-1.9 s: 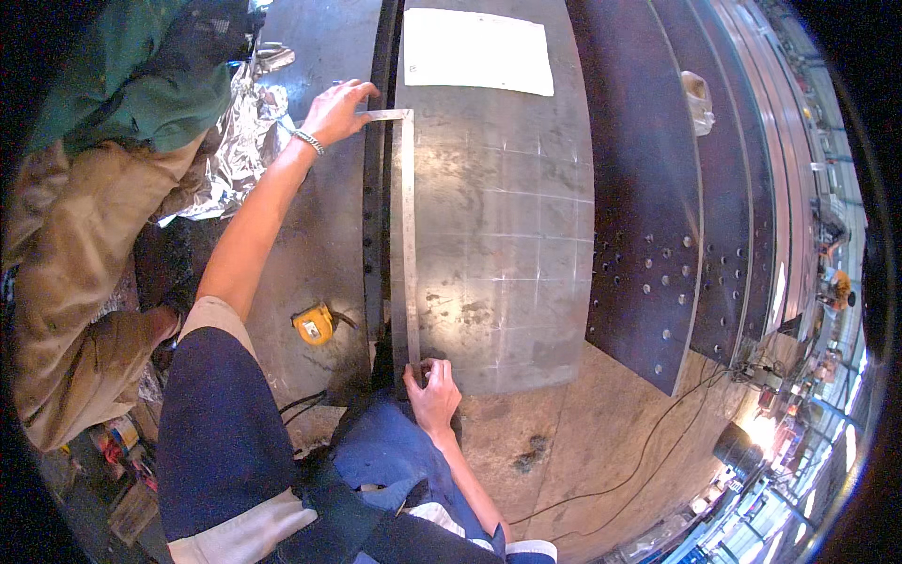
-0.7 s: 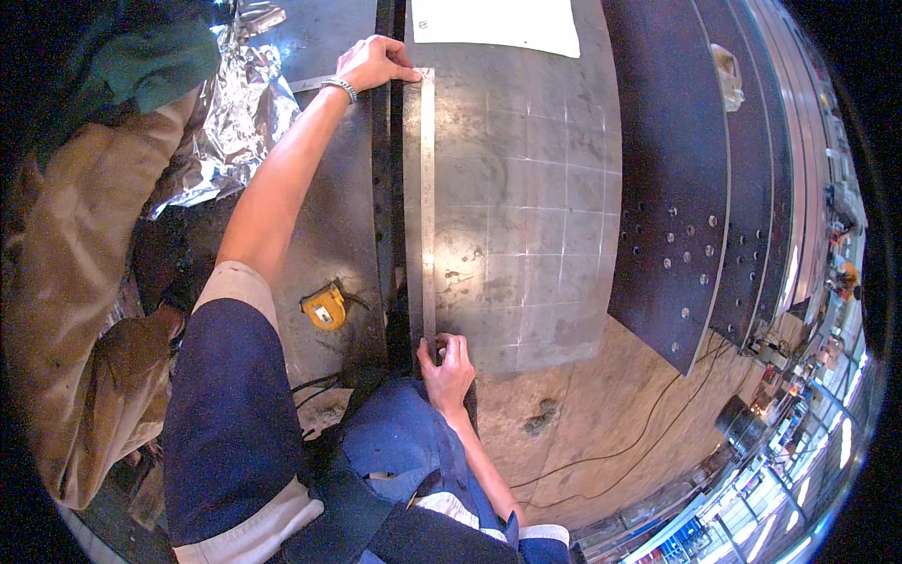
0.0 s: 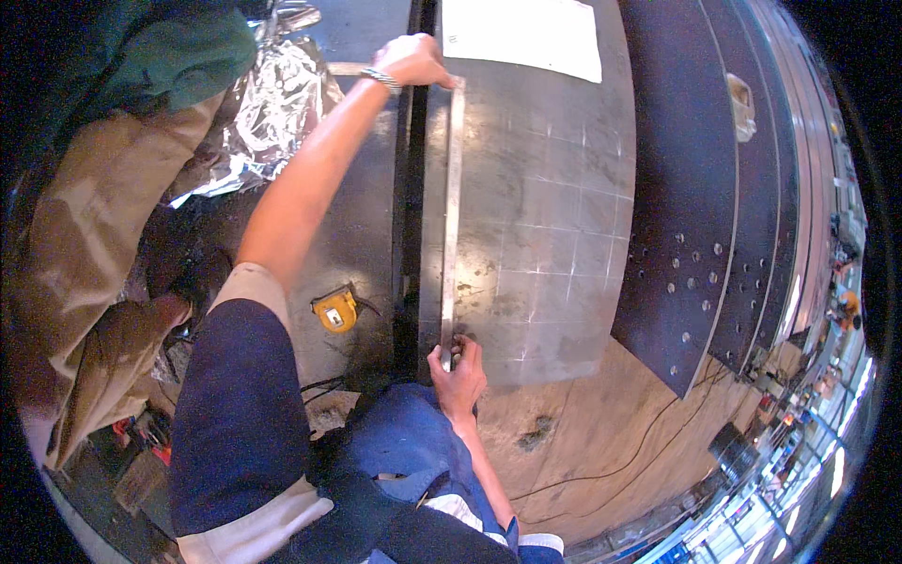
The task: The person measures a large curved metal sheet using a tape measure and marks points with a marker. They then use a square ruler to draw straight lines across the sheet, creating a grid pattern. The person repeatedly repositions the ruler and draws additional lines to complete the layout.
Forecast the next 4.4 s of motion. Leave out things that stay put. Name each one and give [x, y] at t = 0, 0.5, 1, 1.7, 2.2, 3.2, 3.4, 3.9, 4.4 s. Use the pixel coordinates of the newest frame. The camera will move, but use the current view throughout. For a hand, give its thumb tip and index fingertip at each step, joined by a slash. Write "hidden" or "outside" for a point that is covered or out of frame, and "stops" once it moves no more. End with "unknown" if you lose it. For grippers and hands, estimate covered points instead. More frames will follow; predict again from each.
L-shaped steel square ruler: [452, 204] [536, 202] [512, 233] [555, 223] [440, 208] stops
small chalk marker: [455, 355] [539, 378] hidden hidden hidden hidden hidden hidden hidden
left hand: [454, 84]/[431, 71] [508, 106]/[505, 99] [460, 149]/[501, 140] [588, 135]/[586, 103] [450, 108]/[442, 85] stops
right hand: [438, 347]/[455, 341] [521, 364]/[534, 363] [568, 390]/[573, 390] [490, 362]/[494, 365] [426, 344]/[441, 333] stops

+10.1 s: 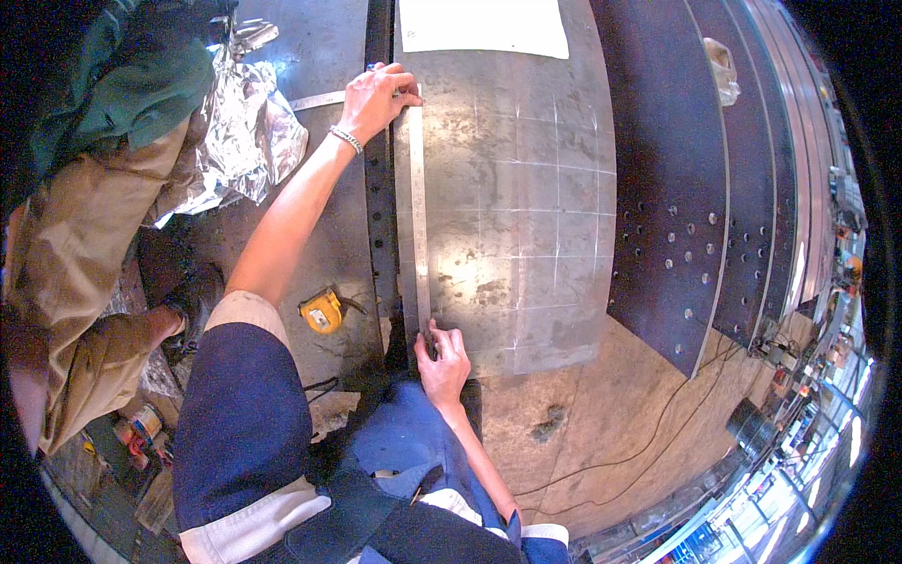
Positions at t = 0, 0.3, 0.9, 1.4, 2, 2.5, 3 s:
small chalk marker: hidden hidden hidden [466, 303] [451, 107] [430, 92] [435, 196]
left hand: [421, 102]/[407, 93] [421, 160]/[413, 98] [420, 180]/[416, 96] stops
right hand: [422, 337]/[431, 329] [423, 335]/[432, 328] [423, 337]/[434, 324] [476, 304]/[473, 299] [460, 112]/[460, 107] [431, 95]/[434, 86] [436, 209]/[436, 201]

